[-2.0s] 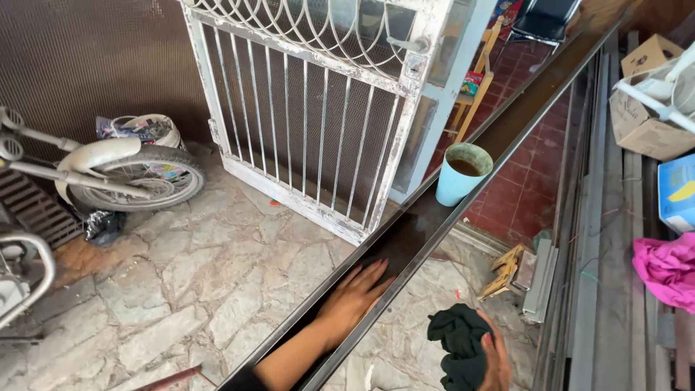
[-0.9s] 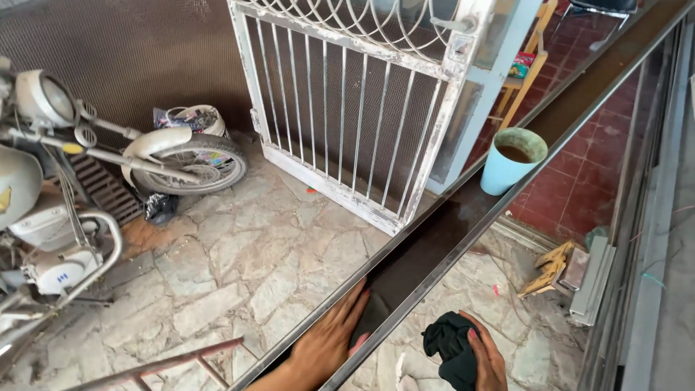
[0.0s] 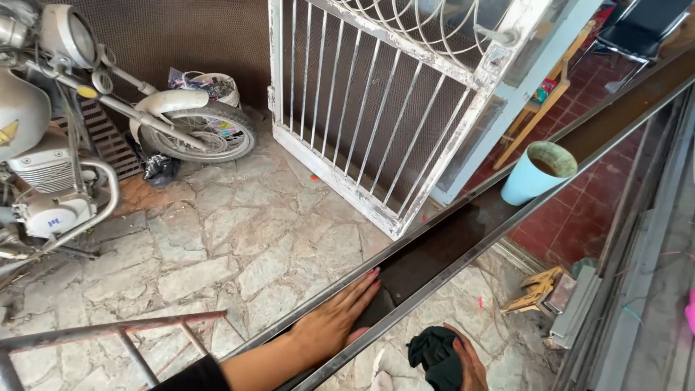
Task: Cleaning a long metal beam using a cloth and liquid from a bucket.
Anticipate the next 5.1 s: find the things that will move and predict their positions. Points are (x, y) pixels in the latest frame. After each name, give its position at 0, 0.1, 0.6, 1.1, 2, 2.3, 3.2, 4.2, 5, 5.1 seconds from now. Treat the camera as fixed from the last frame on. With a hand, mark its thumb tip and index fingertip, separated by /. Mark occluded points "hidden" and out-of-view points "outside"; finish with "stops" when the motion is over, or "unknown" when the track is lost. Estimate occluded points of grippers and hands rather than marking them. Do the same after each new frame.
dark green cloth: (437, 355) (438, 352) (435, 360) (454, 357) (433, 341) (425, 342) (438, 349) (442, 362) (447, 361) (454, 361)
dark sandpaper piece: (370, 304) (361, 307) (402, 265) hidden hidden hidden hidden hidden hidden hidden
left hand: (370, 332)/(376, 285) (360, 342)/(367, 292) (408, 288)/(420, 254) (369, 326)/(382, 287) (402, 304)/(411, 271) (386, 315)/(400, 285) (400, 294)/(405, 262) (352, 316)/(381, 287) (364, 333)/(391, 300) (357, 350)/(373, 311)
right hand: (457, 329)/(448, 322) (459, 329)/(449, 322) (459, 339)/(449, 332) (474, 337)/(467, 332) (451, 318)/(442, 312) (441, 319)/(433, 312) (456, 339)/(451, 330) (460, 341)/(453, 331) (471, 339)/(462, 327) (474, 339)/(466, 328)

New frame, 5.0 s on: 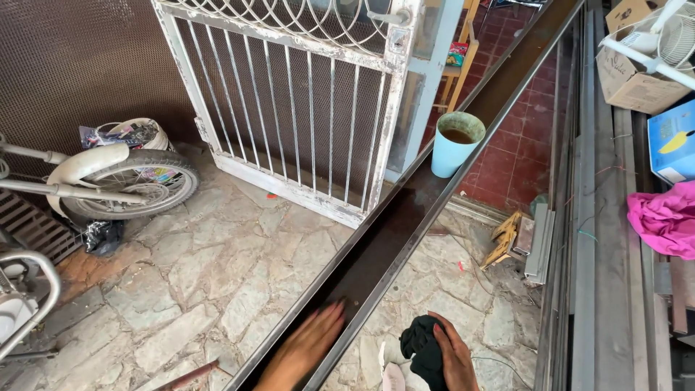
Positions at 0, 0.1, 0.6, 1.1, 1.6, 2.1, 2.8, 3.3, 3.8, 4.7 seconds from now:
dark green cloth: (422, 349) (429, 347) (438, 342) (436, 333) (444, 315) (447, 312) (442, 309) (439, 335) (419, 389) (421, 374)
dark sandpaper piece: hidden hidden hidden hidden hidden hidden hidden (352, 281) (329, 315) (369, 252)
left hand: (331, 354)/(347, 313) (326, 375)/(333, 329) (296, 388)/(309, 357) (324, 333)/(348, 303) (344, 286)/(382, 256) (367, 265)/(396, 235) (350, 293)/(379, 257) (342, 311)/(358, 273) (332, 349)/(327, 307) (381, 274)/(375, 240)
right hand: (437, 321)/(429, 310) (440, 320)/(433, 310) (447, 312)/(439, 303) (445, 304)/(439, 297) (453, 288)/(447, 284) (456, 286)/(450, 282) (453, 285)/(444, 280) (447, 305)/(440, 300) (430, 361)/(427, 352) (437, 347)/(429, 341)

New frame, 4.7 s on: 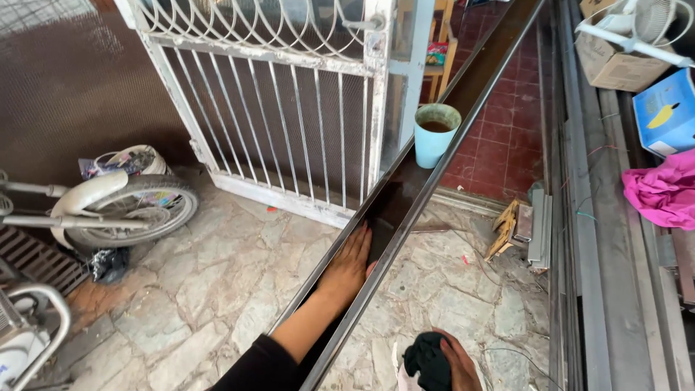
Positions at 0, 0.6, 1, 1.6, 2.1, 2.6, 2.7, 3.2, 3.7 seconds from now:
dark green cloth: (427, 361) (432, 330) (420, 325) (406, 307) (428, 301) (454, 301) (445, 298) (434, 328) (415, 351)
dark sandpaper piece: (364, 245) hidden hidden hidden (403, 202) hidden hidden hidden hidden
left hand: (378, 266)/(368, 233) (346, 332)/(345, 291) (346, 333)/(346, 294) (346, 336)/(346, 296) (396, 224)/(409, 196) (363, 265)/(387, 234) (372, 243)/(401, 214) (350, 332)/(356, 295) (330, 357)/(341, 320)
right hand: (440, 331)/(432, 328) (440, 305)/(435, 304) (429, 301)/(422, 299) (413, 285)/(406, 283) (438, 281)/(428, 277) (464, 287)/(456, 279) (454, 284)/(446, 275) (439, 311)/(436, 302) (416, 331)/(414, 320)

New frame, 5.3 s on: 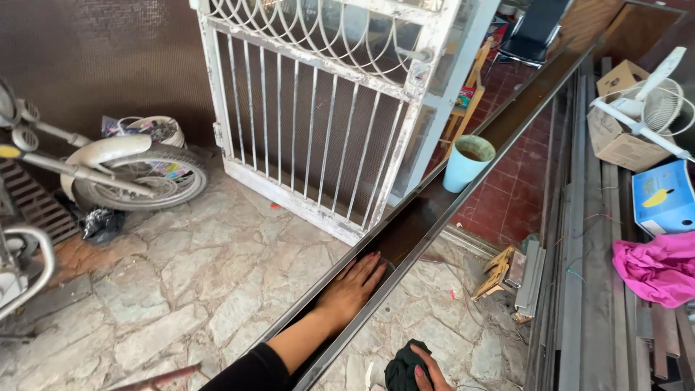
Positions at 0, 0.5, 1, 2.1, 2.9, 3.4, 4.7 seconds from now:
dark green cloth: (406, 368) (418, 349) (428, 332) (459, 297) (404, 290) outside outside
dark sandpaper piece: (375, 270) (410, 218) hidden (405, 245) hidden hidden hidden
left hand: (350, 290)/(384, 265) (416, 238)/(420, 214) (351, 316)/(354, 289) (406, 254)/(411, 236) (378, 385)/(364, 320) outside outside

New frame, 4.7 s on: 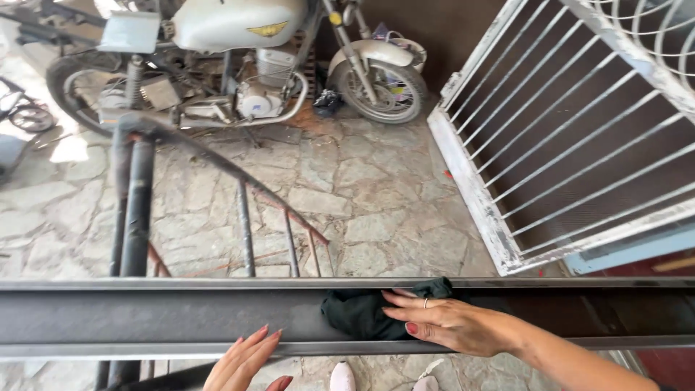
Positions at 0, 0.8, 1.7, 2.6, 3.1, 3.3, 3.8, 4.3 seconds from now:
dark green cloth: (375, 310) (355, 319) (489, 307) (477, 316) (477, 316) (488, 307) (587, 307) (554, 308)
left hand: (290, 374)/(277, 337) outside/(356, 380) (469, 352)/(478, 328) (419, 335)/(417, 314) (454, 329)/(441, 333) (513, 332)/(461, 332) (624, 314)/(569, 321) (578, 320)/(532, 335)
right hand: (412, 332)/(382, 311) (390, 352)/(364, 306) outside/(634, 356) (659, 341)/(640, 315) outside/(668, 312) outside/(691, 323) outside outside/(694, 303)

